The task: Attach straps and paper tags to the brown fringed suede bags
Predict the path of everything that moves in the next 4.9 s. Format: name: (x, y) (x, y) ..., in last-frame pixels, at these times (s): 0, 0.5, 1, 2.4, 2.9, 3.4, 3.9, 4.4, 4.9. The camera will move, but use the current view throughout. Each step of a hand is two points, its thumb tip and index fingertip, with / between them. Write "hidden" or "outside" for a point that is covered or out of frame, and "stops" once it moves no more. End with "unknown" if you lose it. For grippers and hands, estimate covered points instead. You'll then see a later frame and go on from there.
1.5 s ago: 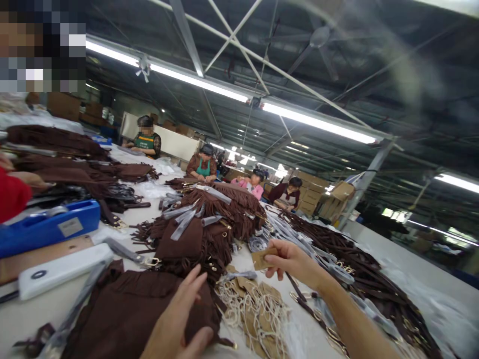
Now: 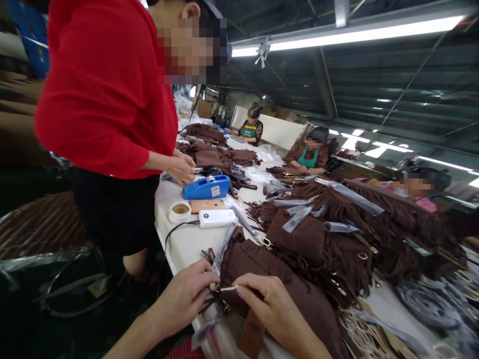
brown fringed suede bag: (277, 299) (277, 291) (277, 286) (276, 286) (275, 285) (278, 289) (276, 288) stops
brown paper tag with string: (252, 334) (248, 317) (248, 312) (244, 313) (240, 307) (244, 301) (241, 300) (238, 301) (238, 298)
left hand: (205, 289)/(221, 292) (214, 277)/(221, 280) (211, 272)/(219, 272) (212, 271)/(221, 278) (204, 250)/(206, 255) (220, 257)/(225, 259) (217, 263)/(215, 275) (213, 268)/(214, 276) (213, 263)/(213, 266)
right hand: (237, 289)/(231, 300) (234, 270)/(236, 283) (228, 267)/(229, 278) (224, 269)/(225, 282) (231, 277)/(225, 272) (226, 261)/(225, 270) (225, 259)/(227, 272) (223, 258)/(224, 271) (223, 260)/(227, 275)

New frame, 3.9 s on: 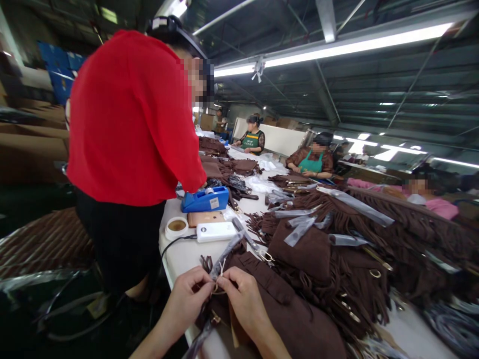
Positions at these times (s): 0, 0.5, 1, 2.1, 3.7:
brown fringed suede bag: (275, 313) (273, 311) (274, 310) (279, 308) (324, 217)
brown paper tag with string: (237, 327) (234, 327) (233, 324) (218, 282) hidden
left hand: (212, 283)/(210, 297) (207, 288)/(208, 298) (207, 283)/(207, 286) (204, 294)/(193, 297) unknown
right hand: (221, 278)/(223, 293) (219, 277)/(219, 291) (219, 279)/(222, 296) (226, 287)/(221, 295) (332, 168)/(334, 177)

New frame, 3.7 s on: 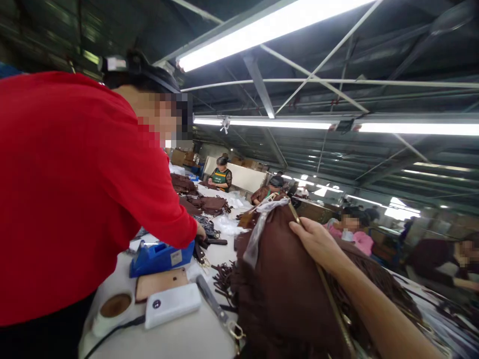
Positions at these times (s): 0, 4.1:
right hand: (287, 226)/(290, 234) outside

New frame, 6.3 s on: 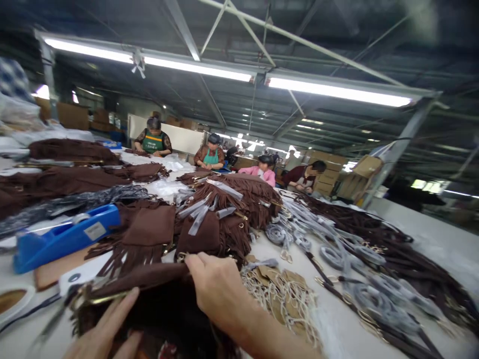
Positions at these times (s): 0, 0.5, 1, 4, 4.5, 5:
brown fringed suede bag: (150, 309) (182, 303) (159, 305) stops
coiled plastic-wrapped strap: (277, 234) (277, 234) (277, 234) (278, 233) (273, 234) (200, 276)
right hand: (198, 275)/(190, 277) (254, 307)/(247, 308) (359, 350)/(365, 358) (278, 231)/(278, 230) (274, 216)/(273, 224) (220, 262)/(207, 262)

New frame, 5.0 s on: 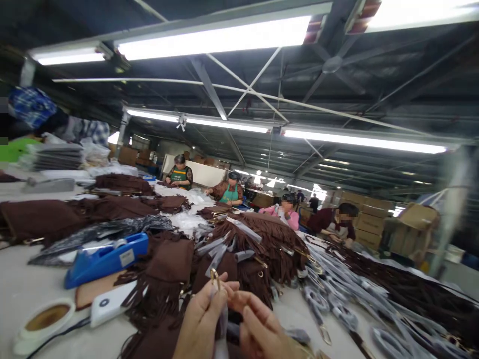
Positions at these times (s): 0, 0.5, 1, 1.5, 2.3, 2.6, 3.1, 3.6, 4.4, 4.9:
brown fringed suede bag: (165, 341) (165, 341) (165, 341) (165, 341) (165, 341) (165, 341) (165, 341) (165, 341) outside outside
coiled plastic-wrapped strap: (222, 319) (218, 318) (229, 321) (237, 321) (239, 331) (247, 332) (252, 347) outside outside outside
left hand: (225, 287)/(231, 300) (223, 320)/(231, 339) (228, 332)/(234, 343) (243, 306)/(246, 332) (239, 322)/(244, 328) (246, 331)/(250, 317) (259, 313)/(259, 326) (271, 305)/(276, 321) outside (170, 343)/(172, 358)
right hand: (242, 307)/(227, 307) (223, 322)/(224, 324) (232, 295)/(233, 307) (239, 292)/(240, 305) (255, 317)/(259, 344) (259, 319)/(262, 345) (259, 322)/(262, 348) (264, 324)/(259, 339) (280, 348)/(280, 354) outside

